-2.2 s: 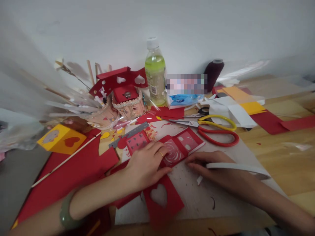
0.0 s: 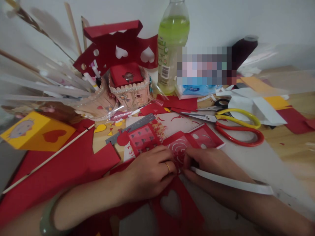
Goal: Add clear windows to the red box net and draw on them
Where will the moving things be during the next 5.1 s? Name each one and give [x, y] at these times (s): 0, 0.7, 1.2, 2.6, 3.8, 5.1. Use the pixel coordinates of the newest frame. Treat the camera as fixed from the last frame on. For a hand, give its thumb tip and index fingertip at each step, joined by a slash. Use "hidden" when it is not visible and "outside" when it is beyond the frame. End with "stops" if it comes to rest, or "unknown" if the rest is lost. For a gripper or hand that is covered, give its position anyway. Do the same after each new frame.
red cut-out paper box net: [172, 182] [173, 185] [172, 182] [171, 165] [177, 162] [170, 172]
white double-sided tape roll: [234, 182] [234, 184] [268, 178] [257, 178] [267, 172] outside
left hand: [178, 169]/[175, 176] [179, 173]/[176, 174] [175, 176]/[168, 183] [177, 175]/[171, 182] [197, 165]/[189, 174] [191, 132]/[200, 129]
right hand: [189, 169]/[190, 173] [190, 167]/[190, 174] [201, 165]/[201, 168] [210, 153]/[207, 160] [217, 156]/[215, 168] [286, 172]/[278, 175]

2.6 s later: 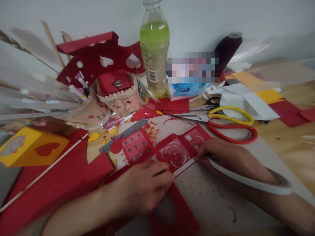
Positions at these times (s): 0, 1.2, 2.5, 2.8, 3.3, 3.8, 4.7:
red cut-out paper box net: [165, 169] [170, 166] [161, 178] [160, 173] [160, 177] [162, 176] [160, 174]
white double-sided tape roll: [250, 177] [259, 170] outside outside [290, 164] [205, 132] [200, 139]
left hand: [170, 179]/[166, 187] [189, 168]/[183, 178] [180, 134]/[190, 131] [171, 151]/[165, 137] [162, 157]/[166, 145] [162, 155]/[163, 154] [157, 161]/[158, 162]
right hand: [203, 154]/[200, 161] [210, 157]/[209, 169] [271, 172]/[266, 174] [278, 179]/[271, 175] [216, 145]/[216, 144] [174, 140]/[172, 140] [167, 143]/[169, 146]

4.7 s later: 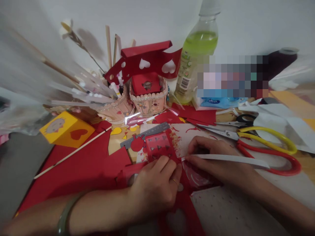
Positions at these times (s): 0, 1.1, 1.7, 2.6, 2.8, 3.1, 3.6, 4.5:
white double-sided tape roll: [231, 159] [237, 169] [256, 159] [255, 162] [255, 163] [254, 165] [249, 160] [253, 156]
left hand: [179, 171]/[176, 172] [177, 166]/[180, 161] [177, 164]/[179, 160] [176, 166]/[180, 160] [176, 166]/[179, 160] [176, 166]/[180, 160] [186, 161]/[189, 158] [195, 159]/[190, 161]
right hand: [190, 155]/[192, 158] [192, 157]/[193, 161] [206, 150]/[209, 153] [213, 152]/[213, 157] [214, 152]/[212, 157] [212, 152]/[211, 158] [215, 152]/[211, 157] [220, 154]/[209, 152]

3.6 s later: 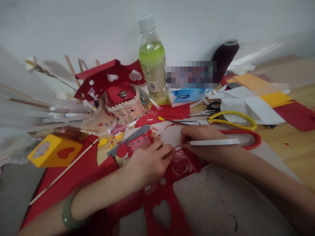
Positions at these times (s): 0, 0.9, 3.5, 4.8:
red cut-out paper box net: [160, 181] [158, 180] [188, 160] [183, 206]
white double-sided tape roll: [214, 142] [216, 138] hidden [306, 200]
left hand: [166, 155]/[170, 152] [174, 152]/[172, 154] [156, 165]/[152, 155] [208, 188]/[202, 186]

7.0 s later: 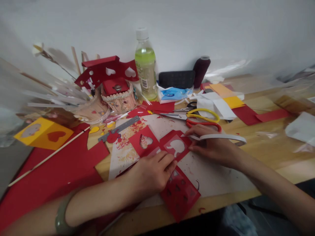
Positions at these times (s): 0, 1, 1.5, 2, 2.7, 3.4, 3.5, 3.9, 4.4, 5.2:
white double-sided tape roll: [222, 139] [202, 138] [203, 140] [203, 140] [212, 134] [218, 139] [219, 140] [218, 143] [229, 150] [226, 143]
left hand: [173, 167]/[174, 162] [172, 166]/[172, 165] [170, 164]/[171, 163] [174, 163]/[174, 161] [174, 167]/[175, 163] [173, 166]/[176, 162] [173, 166]/[176, 163] [177, 162]/[175, 163] [184, 157]/[187, 152] [184, 157]/[186, 153]
right hand: [191, 144]/[187, 137] [179, 155]/[183, 156] [181, 155]/[183, 157] [182, 156]/[183, 157] [188, 144]/[196, 148] [193, 146]/[195, 149] [193, 146]/[195, 150] [193, 147]/[195, 151] [197, 147]/[197, 146] [197, 142]/[198, 149]

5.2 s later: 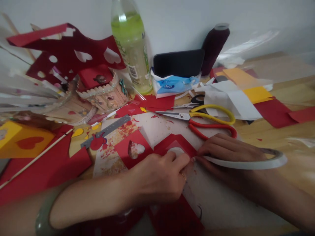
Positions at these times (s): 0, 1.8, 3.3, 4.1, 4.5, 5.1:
red cut-out paper box net: [160, 205] [151, 186] stops
white double-sided tape roll: [245, 159] [255, 149] [183, 133] [186, 143] [187, 144] [189, 148]
left hand: [183, 172]/[185, 164] [157, 162]/[152, 140] [151, 157]/[151, 159] [150, 157]/[151, 154] [151, 156]/[152, 154] [152, 155]/[148, 158]
right hand: [201, 154]/[202, 161] [198, 147]/[191, 138] [156, 145]/[159, 150] [156, 147]/[158, 152] [156, 147]/[159, 152] [157, 147]/[161, 153]

